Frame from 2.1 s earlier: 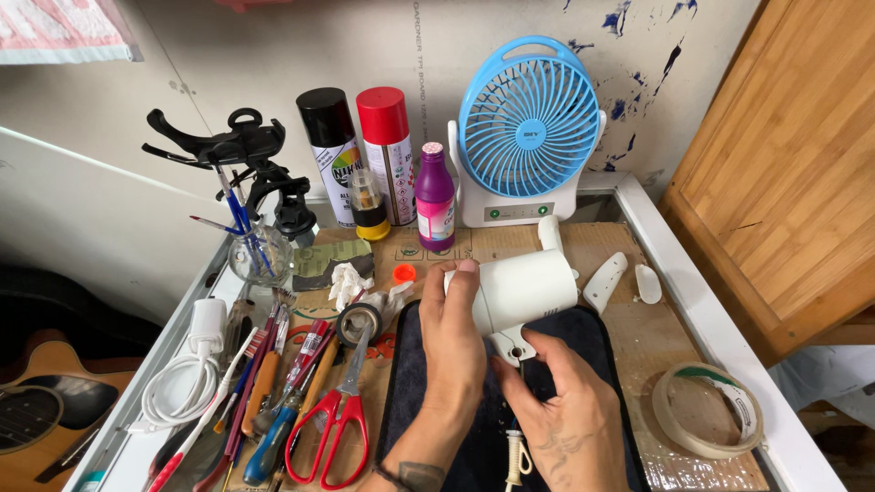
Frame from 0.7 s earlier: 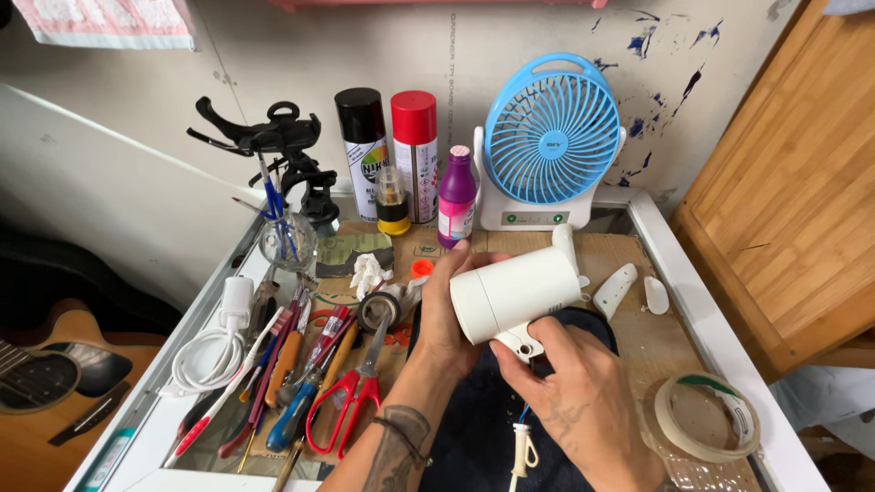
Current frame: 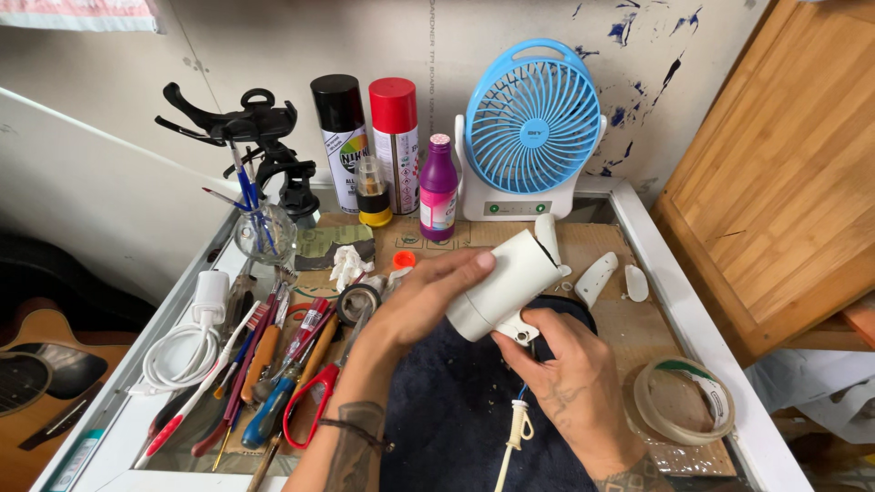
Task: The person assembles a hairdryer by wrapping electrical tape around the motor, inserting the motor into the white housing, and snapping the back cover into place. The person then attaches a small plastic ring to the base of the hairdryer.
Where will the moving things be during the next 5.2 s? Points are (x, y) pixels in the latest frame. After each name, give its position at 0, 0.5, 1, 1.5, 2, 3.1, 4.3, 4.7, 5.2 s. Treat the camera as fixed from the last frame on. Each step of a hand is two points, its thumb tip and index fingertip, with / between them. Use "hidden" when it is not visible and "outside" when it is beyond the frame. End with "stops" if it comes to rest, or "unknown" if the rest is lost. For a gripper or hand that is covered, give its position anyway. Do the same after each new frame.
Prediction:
white hairdryer body with cord: (502, 284) (482, 283) (490, 289) (503, 278) (521, 271) (483, 269) (487, 289) (503, 293) (503, 293)
small white oval switch cover: (563, 271) (563, 271) (563, 271) (563, 271) (563, 271) (563, 271) (562, 248) (536, 263) (520, 265)
left hand: (484, 260)/(495, 260) (457, 240)/(479, 271) (456, 235)/(492, 258) (453, 230)/(491, 252) (449, 226)/(478, 246) (461, 240)/(445, 240) (470, 264)/(458, 251) (508, 278)/(508, 250) (519, 286)/(516, 254)
right hand: (501, 338)/(518, 316) (546, 305)/(499, 326) (507, 330)/(469, 347) (511, 318)/(474, 334) (523, 309)/(488, 319) (590, 274)/(589, 259) (568, 242)/(560, 238) (553, 252)/(539, 258) (538, 258)/(523, 261)

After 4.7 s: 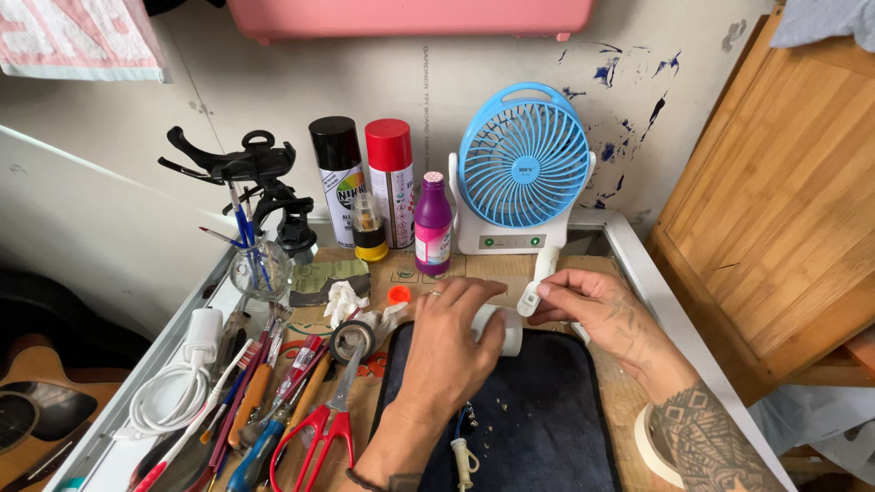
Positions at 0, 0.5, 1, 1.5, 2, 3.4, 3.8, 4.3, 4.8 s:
white hairdryer body with cord: (492, 329) (492, 329) (492, 329) (492, 329) (492, 329) (474, 283) stops
small white oval switch cover: (529, 299) (512, 303) (528, 322) (558, 362) (541, 360) stops
small white plastic ring: (561, 319) (561, 319) (561, 319) (557, 304) (551, 288) (516, 309) (510, 314) stops
left hand: (500, 317)/(499, 289) (511, 325)/(507, 293) (518, 341)/(525, 312) (541, 371)/(549, 359) (461, 304)/(437, 273) (452, 271)/(451, 268) (449, 270)/(460, 268) (448, 268)/(459, 267) (450, 269)/(459, 278)
right hand: (545, 289)/(532, 295) (530, 296)/(516, 298) (573, 306)/(569, 292) (561, 319)/(560, 310) (554, 292)/(550, 278) (513, 324)/(519, 300) (506, 331)/(511, 302) stops

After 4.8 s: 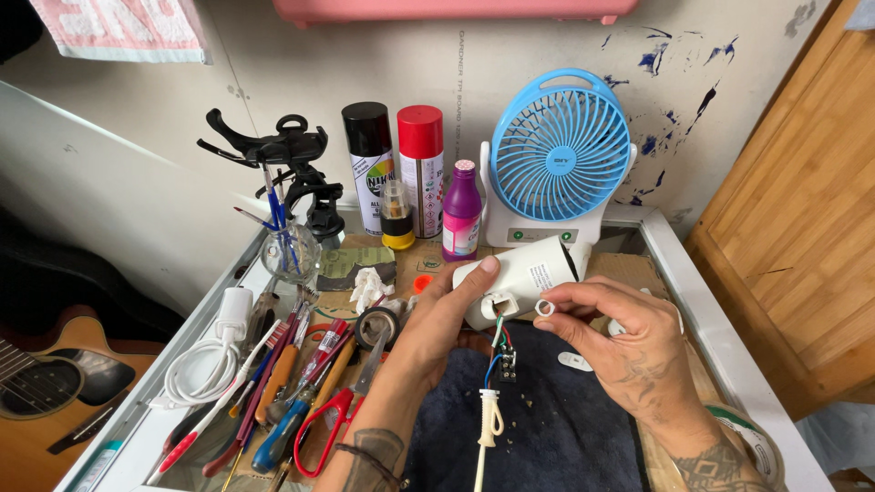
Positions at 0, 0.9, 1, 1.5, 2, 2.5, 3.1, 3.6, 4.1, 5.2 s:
white hairdryer body with cord: (515, 280) (510, 271) (506, 270) (499, 265) (496, 265) (513, 267) (500, 248) (510, 240) (501, 249) (518, 245)
small white plastic ring: (544, 306) (542, 306) (542, 305) (513, 319) (513, 320) (522, 313) (529, 300) (535, 292) (526, 297) (519, 295)
left hand: (487, 261)/(493, 271) (490, 265)/(480, 246) (497, 272)/(470, 243) (512, 281)/(454, 232) (516, 283)/(457, 230) (510, 289)/(465, 231) (507, 283)/(449, 238) (510, 298)/(473, 231) (503, 290)/(510, 265) (499, 289)/(511, 273)
right hand: (542, 324)/(545, 295) (541, 324)/(544, 296) (539, 323)/(541, 297) (511, 340)/(512, 309) (515, 339)/(514, 310) (525, 330)/(525, 302) (528, 311)/(531, 284) (535, 305)/(539, 277) (523, 313)/(529, 284) (517, 319)/(522, 282)

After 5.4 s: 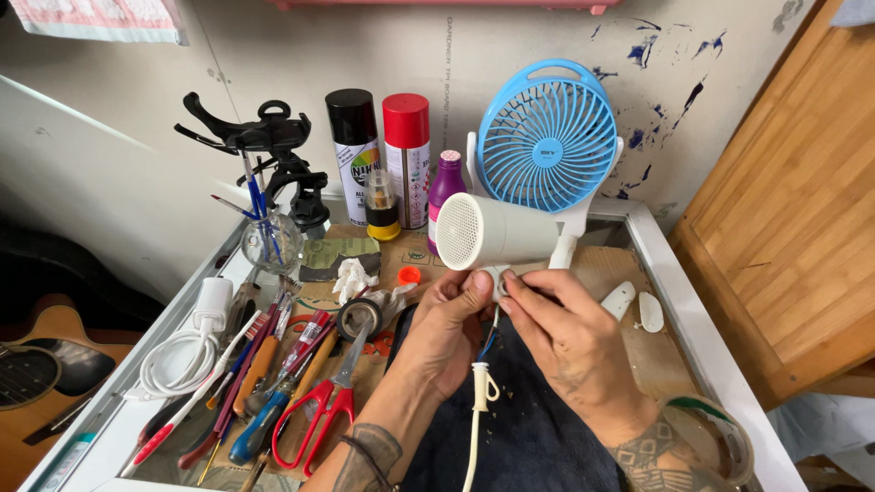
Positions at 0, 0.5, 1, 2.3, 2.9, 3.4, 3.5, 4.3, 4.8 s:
white hairdryer body with cord: (496, 232) (499, 234) (524, 247) (536, 264) (535, 272) (483, 243) (486, 252) (494, 288) (497, 289)
small white oval switch cover: hidden hidden (563, 355) (563, 355) (563, 355) (563, 355) (563, 355) (563, 355) (569, 316)
left hand: (485, 277)/(496, 261) (471, 268)/(493, 260) (478, 270)/(509, 279) (498, 304)/(542, 329) (503, 306)/(555, 344) (464, 271)/(472, 281) (466, 273)/(474, 283) (470, 292)/(479, 312) (467, 296)/(475, 317)
right hand: (505, 306)/(505, 278) (508, 303)/(502, 269) (538, 302)/(576, 209) (534, 295)/(562, 223) (527, 299)/(549, 229) (658, 251)/(660, 226) (681, 261)/(681, 242) (595, 355)/(586, 338) (573, 328)/(561, 313)

